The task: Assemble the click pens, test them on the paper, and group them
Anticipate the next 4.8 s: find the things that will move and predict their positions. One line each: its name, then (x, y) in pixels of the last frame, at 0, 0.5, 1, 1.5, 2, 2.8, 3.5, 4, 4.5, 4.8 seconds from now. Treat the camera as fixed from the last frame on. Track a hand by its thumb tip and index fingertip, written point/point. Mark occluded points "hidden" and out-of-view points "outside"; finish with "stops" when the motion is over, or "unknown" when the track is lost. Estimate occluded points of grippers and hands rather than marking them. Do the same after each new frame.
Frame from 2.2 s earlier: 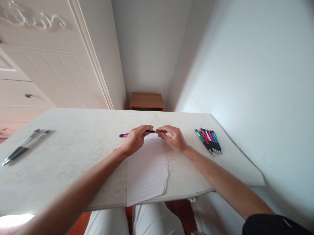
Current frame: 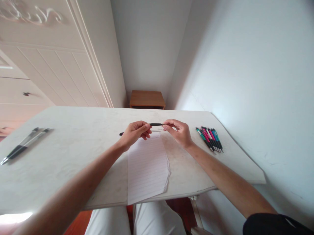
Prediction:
black pen grip section: (156, 125) (156, 124) (155, 124) (156, 129) (158, 133) (158, 131) (160, 132) (165, 122) (162, 124) (161, 123)
small silver pen tip: (163, 125) (163, 125) (163, 125) (171, 127) (170, 125) hidden hidden hidden hidden hidden
left hand: (152, 125)/(151, 130) (151, 123)/(152, 130) (150, 123)/(151, 130) (152, 129)/(151, 134) (154, 133)/(157, 134) (154, 132)/(156, 132) (156, 133)/(158, 134) (154, 133)/(156, 131) (144, 126)/(145, 126) (137, 134)/(136, 128)
right hand: (163, 126)/(163, 125) (164, 127)/(163, 126) (164, 126)/(163, 125) (173, 125)/(168, 126) (172, 125)/(167, 124) (170, 125)/(164, 125) (162, 135)/(160, 132) (167, 123)/(165, 122) (166, 123)/(163, 123) (165, 123)/(163, 124)

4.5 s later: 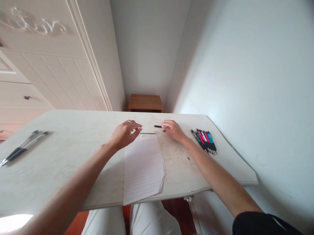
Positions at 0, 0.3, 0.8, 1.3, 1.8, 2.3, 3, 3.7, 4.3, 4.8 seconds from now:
pink pen barrel: (121, 136) (121, 136) (125, 135) (125, 135) (124, 136) (120, 137) (121, 138) (126, 130) (131, 133) (131, 133)
left hand: (141, 129)/(142, 128) (134, 137)/(134, 131) (132, 136)/(131, 131) (132, 136)/(131, 132) (124, 140)/(122, 134) (119, 139)/(120, 138) (123, 136)/(125, 138) (131, 133)/(134, 134) (135, 135)/(136, 137) (135, 136)/(135, 137)
right hand: (162, 126)/(160, 126) (162, 126)/(160, 127) (162, 126)/(159, 126) (162, 127)/(159, 126) (162, 125)/(158, 123) (143, 137)/(142, 137) (140, 138)/(140, 138) (145, 129)/(142, 129) (147, 128)/(142, 128) (146, 131)/(141, 130)

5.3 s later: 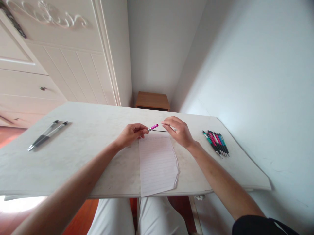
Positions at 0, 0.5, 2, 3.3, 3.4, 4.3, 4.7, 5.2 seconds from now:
pink pen barrel: (153, 128) (148, 124) hidden hidden hidden hidden hidden (142, 130)
thin ink refill: (159, 131) (159, 131) (159, 131) (161, 122) (161, 122) (162, 125) (162, 124) (165, 121)
left hand: (149, 130)/(149, 132) (145, 126)/(145, 128) (151, 129)/(152, 129) (152, 122)/(153, 125) (153, 123)/(153, 125) (155, 125)/(155, 127) (155, 125)/(156, 126) (147, 131)/(148, 131)
right hand: (164, 125)/(160, 124) (174, 129)/(171, 128) (171, 127)/(169, 130) (172, 121)/(172, 121) (173, 121)/(171, 121) (168, 126)/(168, 116) (169, 125)/(168, 124) (172, 122)/(171, 123)

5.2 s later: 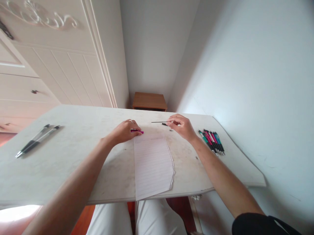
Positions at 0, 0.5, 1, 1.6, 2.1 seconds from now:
pink pen barrel: (137, 131) (141, 126) (141, 126) (146, 130) (147, 129)
left hand: (142, 133)/(143, 132) (145, 126)/(146, 127) (144, 126)/(145, 127) (151, 130)/(152, 131) (151, 130)/(152, 130)
right hand: (167, 123)/(167, 124) (168, 124)/(167, 124) (168, 125)/(168, 126) (164, 128)/(163, 129) (165, 128)/(164, 129)

